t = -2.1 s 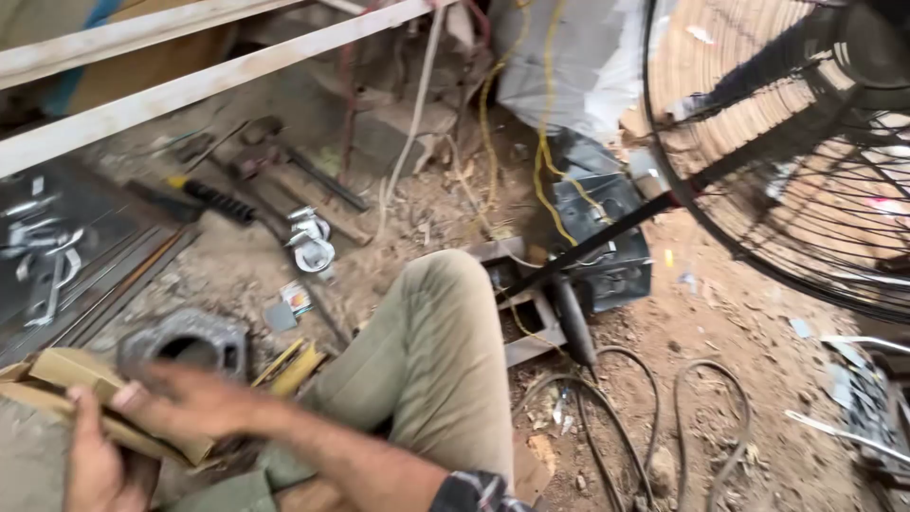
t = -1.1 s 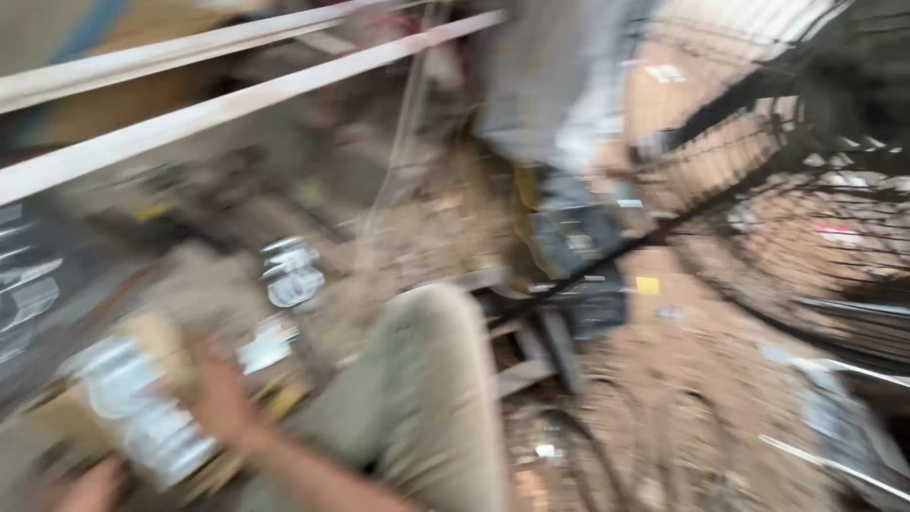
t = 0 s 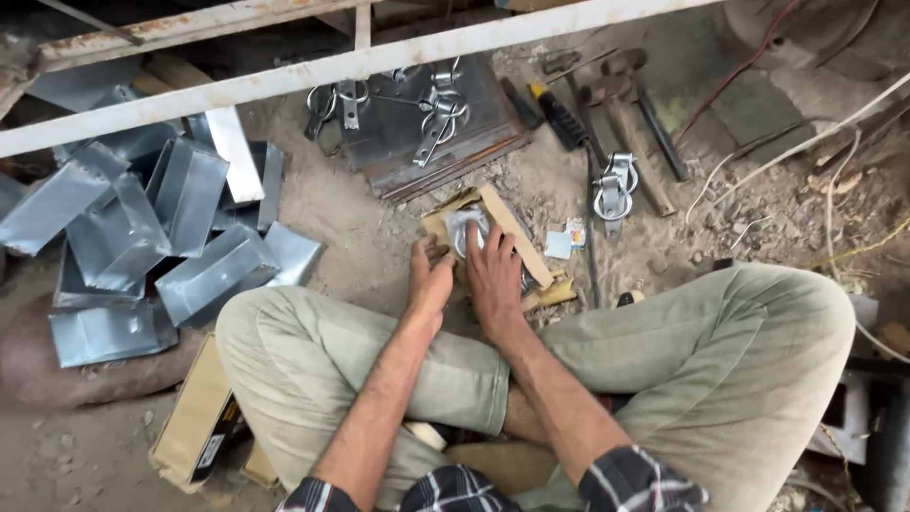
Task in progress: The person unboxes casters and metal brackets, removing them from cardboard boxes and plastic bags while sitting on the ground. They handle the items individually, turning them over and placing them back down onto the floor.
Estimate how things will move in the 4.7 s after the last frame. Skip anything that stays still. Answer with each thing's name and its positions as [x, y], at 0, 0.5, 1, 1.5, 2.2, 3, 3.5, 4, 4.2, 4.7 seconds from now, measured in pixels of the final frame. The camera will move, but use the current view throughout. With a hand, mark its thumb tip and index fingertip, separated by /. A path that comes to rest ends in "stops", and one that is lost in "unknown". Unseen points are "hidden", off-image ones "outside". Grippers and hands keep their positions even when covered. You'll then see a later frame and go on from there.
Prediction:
black and yellow printed cardboard box lid: [476, 242] [470, 238] [470, 238] [470, 238] [470, 238] [489, 265] [486, 261] [360, 241] [382, 256] [408, 259]
brown cardboard box tray: [515, 235] [515, 235] [515, 235] [515, 235] [515, 235] [515, 235] [517, 333] [496, 187] [473, 230] [459, 252]
clear plastic bag: [468, 232] [454, 267] [471, 284] [460, 287] [438, 276] [543, 224] [546, 250] [550, 274] [527, 296] [530, 247]
steel caster with bracket: [468, 232] [448, 239] [487, 253] [526, 145] [290, 193] stops
steel caster with bracket: [471, 297] [463, 304] [451, 324] [464, 304] [420, 258] [461, 104] stops
left hand: [450, 257]/[437, 238] [433, 237]/[453, 240] [485, 268]/[484, 266] [454, 247]/[464, 255] [403, 238]/[429, 240] [461, 256]/[464, 258] [461, 249]/[462, 264] [359, 246]/[339, 248] [381, 250]/[383, 250] [406, 249]/[408, 246]
right hand: [480, 263]/[481, 225] [447, 259]/[462, 208] [508, 228]/[506, 237] [595, 187]/[570, 181] [465, 284]/[470, 277] [584, 209]/[585, 210] [552, 313]/[550, 304] [540, 229]/[538, 231] [517, 250]/[524, 246] [527, 228]/[538, 180]

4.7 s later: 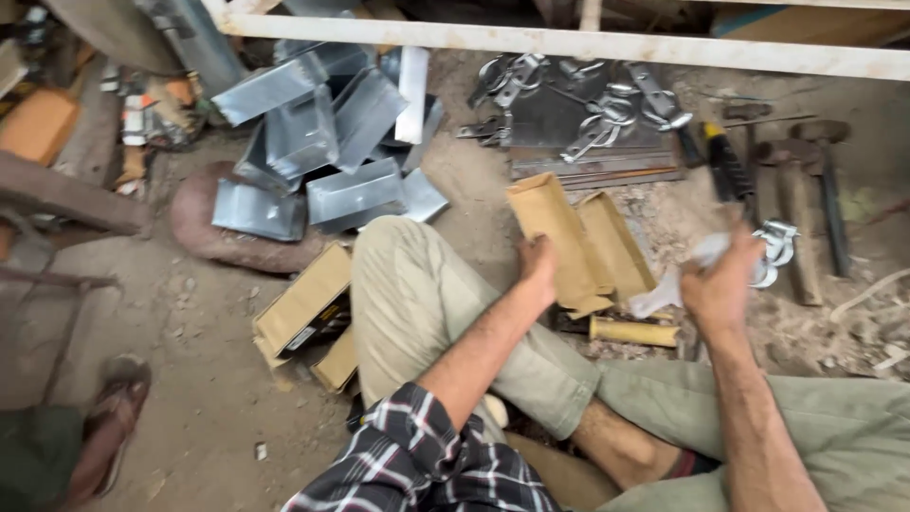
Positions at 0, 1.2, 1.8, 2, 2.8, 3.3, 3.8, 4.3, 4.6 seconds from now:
black and yellow printed cardboard box lid: [559, 242] [576, 212] [601, 222] [601, 224] [654, 256] [668, 235] hidden hidden hidden
clear plastic bag: [680, 279] [628, 251] [605, 233] [605, 233] hidden hidden hidden hidden hidden
left hand: [541, 234]/[542, 232] [514, 229]/[505, 222] [521, 229]/[515, 226] [519, 227]/[513, 224] [602, 244]/[578, 233] [597, 225]/[608, 221] [578, 245]/[582, 236] [581, 167]/[579, 158] [566, 161]/[566, 153]
right hand: [686, 259]/[723, 215] [657, 287]/[641, 268] [614, 293]/[616, 269] [618, 280]/[621, 262] [634, 288]/[662, 267] [688, 264]/[704, 246] [455, 211]/[462, 185] [547, 361]/[553, 320] [561, 357]/[582, 353]

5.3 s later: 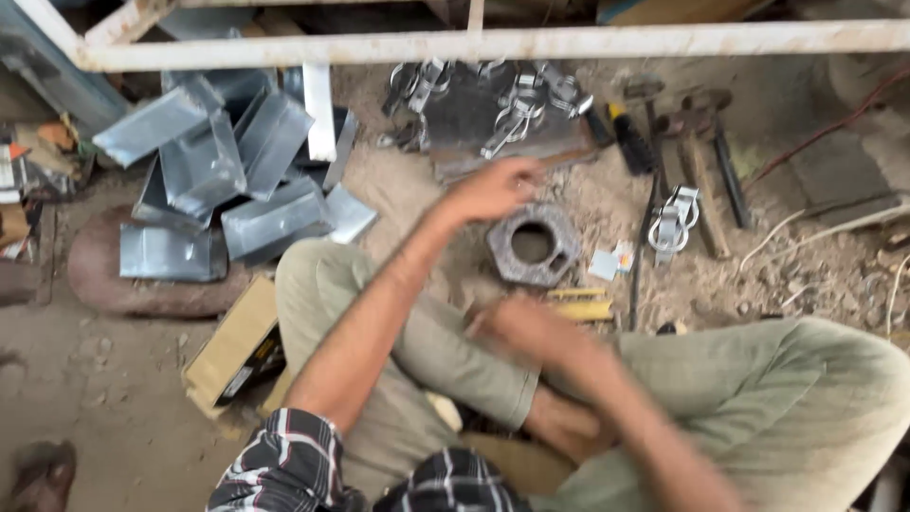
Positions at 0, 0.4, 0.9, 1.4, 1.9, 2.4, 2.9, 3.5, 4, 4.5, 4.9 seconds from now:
brown cardboard box tray: [230, 344] [230, 344] [230, 344] [238, 325] [366, 292] [511, 241] [515, 249] [477, 214] [477, 231] [493, 232] [497, 234]
black and yellow printed cardboard box lid: [252, 370] [252, 370] [251, 373] [251, 376] [379, 292] hidden hidden hidden hidden hidden hidden
small square metal plate: [603, 265] [603, 265] [601, 268] [600, 270] [594, 256] [584, 234] [553, 241] [541, 274] [549, 254] [541, 252] [538, 250]
left hand: [532, 203]/[545, 193] [711, 421]/[761, 398] [291, 286]/[267, 261] [262, 343]/[215, 311] [365, 267]/[387, 246] [518, 223]/[519, 224] [524, 233]/[504, 221] [485, 205]/[461, 196] [465, 205]/[463, 207] [495, 210]/[490, 213] [500, 213]/[485, 209]
right hand: [484, 340]/[473, 333] [556, 200]/[555, 196] [540, 222]/[542, 217] [607, 286]/[611, 262] [604, 277]/[617, 269] [572, 236]/[579, 226] [548, 243]/[554, 230] [543, 275]/[544, 259] [548, 258]/[560, 246] [532, 253]/[543, 253] [534, 248]/[545, 250]

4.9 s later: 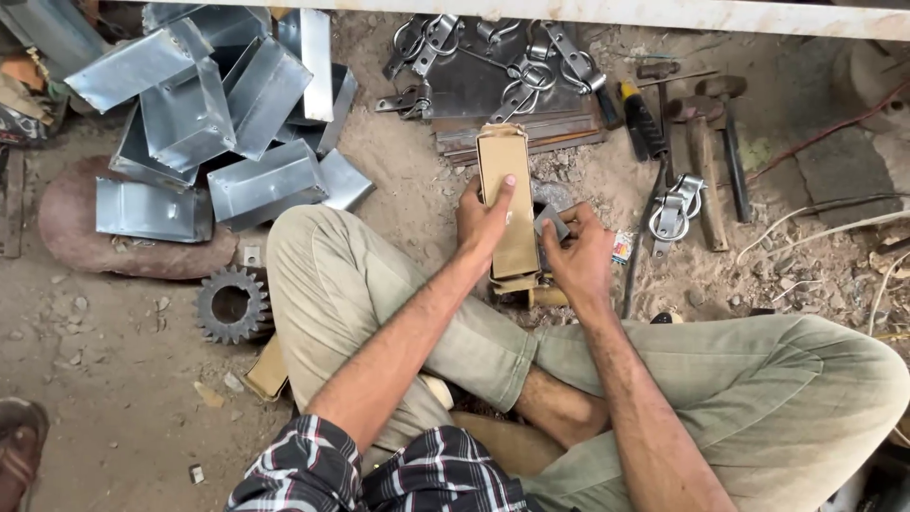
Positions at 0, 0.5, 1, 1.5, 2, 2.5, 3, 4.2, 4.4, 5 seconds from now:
brown cardboard box tray: [508, 203] [515, 207] [517, 202] [511, 190] [504, 186] [526, 212] hidden [556, 189] [549, 178] [546, 199]
black and yellow printed cardboard box lid: hidden hidden hidden hidden hidden hidden [546, 190] [672, 207] stops
clear plastic bag: hidden hidden hidden hidden hidden hidden hidden [576, 192] [611, 191] [612, 197]
small square metal plate: [550, 223] [553, 221] [592, 207] [524, 214] [531, 235] [622, 258] [622, 258] hidden hidden hidden
left hand: [512, 181]/[494, 176] [528, 190]/[501, 177] [501, 173]/[504, 173] [501, 178]/[492, 178] [479, 163]/[482, 162] [528, 179]/[511, 182] [501, 175]/[536, 186] [550, 210]/[531, 151] [525, 194]/[502, 159] [539, 192]/[526, 172]
right hand: [547, 220]/[558, 223] [547, 217]/[557, 220] [588, 205]/[601, 193] [522, 215]/[528, 201] [536, 243]/[539, 225] [572, 205]/[565, 208] [525, 244]/[560, 180] [585, 198]/[569, 187] [627, 198]/[611, 189] [636, 186]/[608, 195]

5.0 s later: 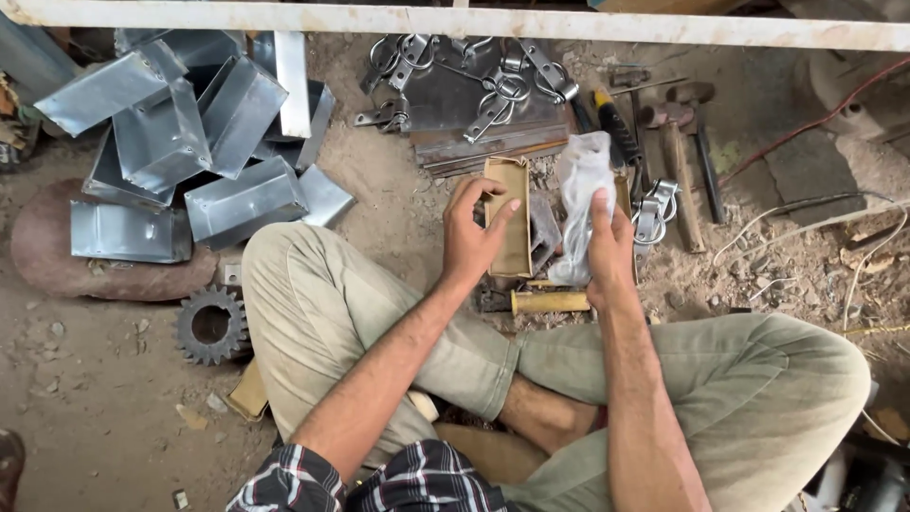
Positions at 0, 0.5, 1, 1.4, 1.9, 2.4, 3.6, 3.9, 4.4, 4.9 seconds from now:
black and yellow printed cardboard box lid: [621, 213] [621, 213] [621, 213] [621, 213] [621, 213] [621, 213] [621, 213] [621, 213] [609, 232] [616, 203]
clear plastic bag: [583, 206] [547, 272] [552, 260] [606, 233] [545, 240] [521, 206] [544, 208] [499, 206] [515, 217] [515, 225]
steel caster with bracket: hidden [526, 254] [526, 234] [499, 214] [514, 76] stops
steel caster with bracket: hidden [583, 312] [593, 298] [627, 280] [549, 263] [534, 227] [488, 119] stops
left hand: [512, 205]/[498, 186] [509, 214]/[534, 236] [512, 203]/[532, 220] [469, 194]/[484, 193] [537, 223]/[546, 222] [511, 207]/[508, 189] [538, 223]/[547, 201] [492, 220]/[502, 199] [507, 233]/[512, 200] [509, 234]/[507, 212]
right hand: [605, 196]/[580, 204] [527, 273]/[564, 284] [549, 240]/[552, 243] [645, 204]/[626, 216] [548, 232]/[573, 192] [558, 213]/[571, 221] [563, 215]/[565, 216] [510, 246]/[519, 215] [595, 228]/[617, 220] [602, 232]/[620, 229]

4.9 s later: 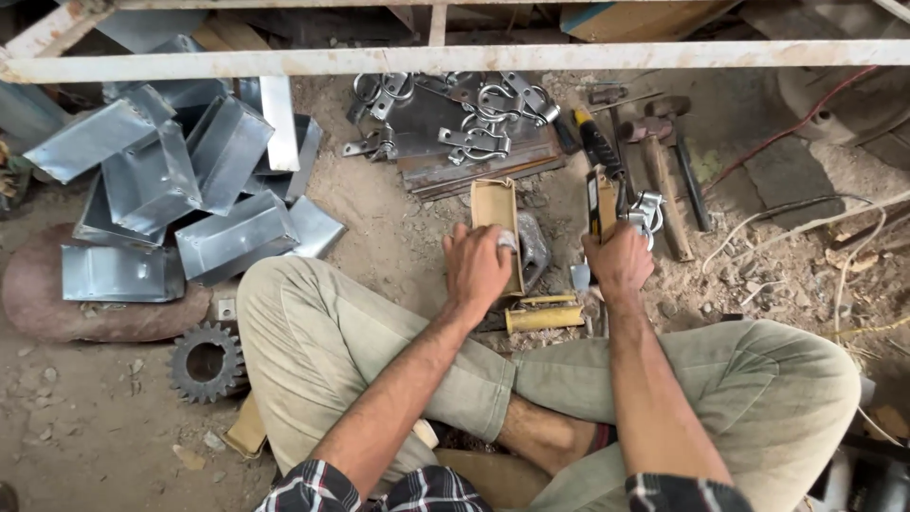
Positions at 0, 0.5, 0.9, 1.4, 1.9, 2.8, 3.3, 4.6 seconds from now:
black and yellow printed cardboard box lid: [601, 213] [500, 244] [502, 240] [471, 234] outside hidden hidden hidden
left hand: [501, 249]/[497, 228] [473, 225]/[483, 231] [502, 223]/[501, 227] [408, 218]/[431, 204] [394, 272]/[421, 274] [374, 206]/[379, 192] [213, 442]/[202, 454] [464, 234]/[498, 231]
right hand: [592, 242]/[610, 238] [537, 252]/[529, 236] [523, 237]/[528, 237] [537, 242]/[554, 222] [138, 229]/[142, 207] [509, 247]/[506, 234] [203, 445]/[185, 437] [579, 252]/[590, 229]

